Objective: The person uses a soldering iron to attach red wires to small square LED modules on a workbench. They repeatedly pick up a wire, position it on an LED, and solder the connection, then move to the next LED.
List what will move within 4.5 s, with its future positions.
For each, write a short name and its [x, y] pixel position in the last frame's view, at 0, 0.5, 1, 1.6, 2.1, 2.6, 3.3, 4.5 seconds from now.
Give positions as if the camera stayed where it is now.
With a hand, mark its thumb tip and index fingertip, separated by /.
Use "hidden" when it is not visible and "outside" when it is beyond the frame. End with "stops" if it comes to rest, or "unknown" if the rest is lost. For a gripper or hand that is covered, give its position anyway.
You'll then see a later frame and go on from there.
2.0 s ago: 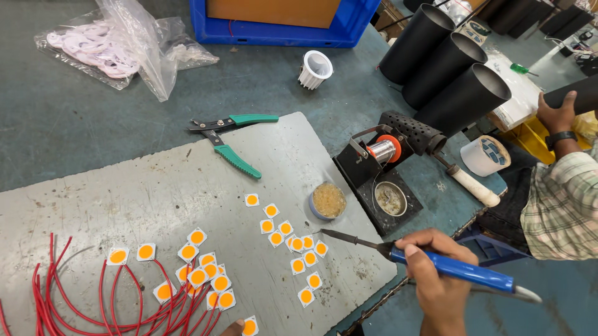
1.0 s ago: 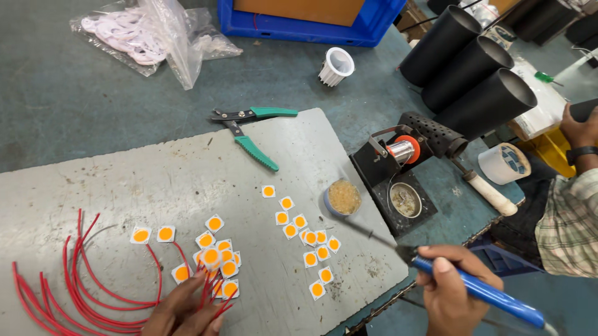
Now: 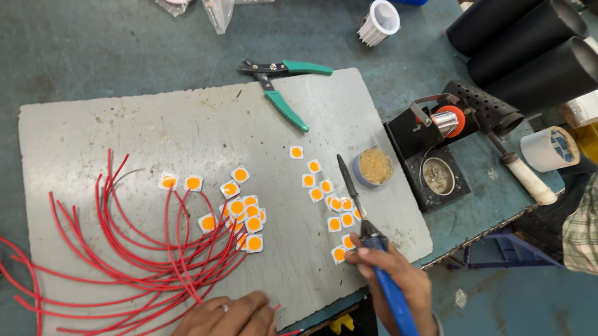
blue-handled soldering iron: [377, 250] [329, 261] [323, 269] [441, 314] [411, 311] [414, 310] [410, 311] [346, 259]
square LED module: [339, 254] [295, 279] [288, 287] [291, 283] [293, 283] [291, 282] [291, 283] [272, 233]
square LED module: [349, 242] [349, 242] [349, 242] [349, 242] [349, 242] [349, 242] [349, 242] [312, 278]
single red wire: [292, 332] [298, 318] [296, 323] [295, 314] [298, 313] [295, 311] [296, 311] [273, 275]
left hand: [265, 312]/[260, 309] [272, 320]/[266, 305] [269, 328]/[259, 318] [272, 320]/[262, 312] [273, 319]/[265, 311] [273, 318]/[262, 311] [275, 318]/[263, 311] [251, 295]/[248, 282]
right hand: [362, 268]/[363, 252] [308, 284]/[318, 267] [299, 296]/[311, 278] [457, 315]/[443, 300] [414, 310]/[409, 302] [422, 311]/[415, 302] [418, 316]/[409, 304] [314, 289]/[335, 271]

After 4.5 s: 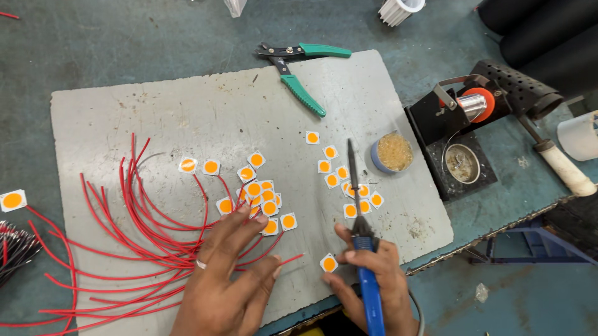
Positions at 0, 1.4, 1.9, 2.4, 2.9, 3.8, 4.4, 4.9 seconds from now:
blue-handled soldering iron: [363, 247] [352, 260] [462, 268] [448, 304] [434, 317] [435, 311] [438, 308] [444, 302]
square LED module: [329, 264] [319, 274] [322, 274] stops
left hand: [268, 279]/[266, 267] [300, 310]/[291, 297] [296, 309]/[289, 303] [299, 305]/[293, 299] [300, 303]/[294, 295] [303, 303]/[295, 297] [304, 301]/[299, 294] [305, 302]/[299, 294]
right hand: [330, 276]/[352, 259] [328, 289]/[348, 278] [485, 278]/[476, 266] [458, 306]/[454, 298] [433, 325]/[442, 314] [434, 317]/[440, 308] [440, 312]/[444, 303] [448, 306]/[451, 299]

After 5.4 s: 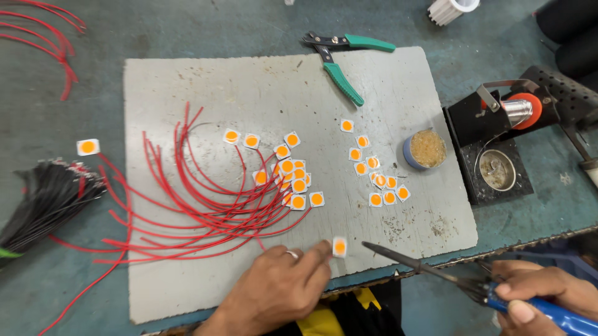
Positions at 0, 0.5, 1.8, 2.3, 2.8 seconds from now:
blue-handled soldering iron: [495, 296] [485, 258] [491, 249] [498, 253] hidden
square LED module: [317, 199] [317, 199] [317, 199] [285, 159] [264, 124]
square LED module: [339, 246] [257, 155] [179, 105] hidden hidden
left hand: [312, 274]/[311, 264] [251, 177]/[225, 164] [161, 172]/[150, 173] [218, 234]/[205, 211] [238, 198]/[264, 184]
right hand: [517, 297]/[514, 289] [500, 251]/[495, 246] [491, 226]/[493, 217] [508, 241]/[514, 233] unknown

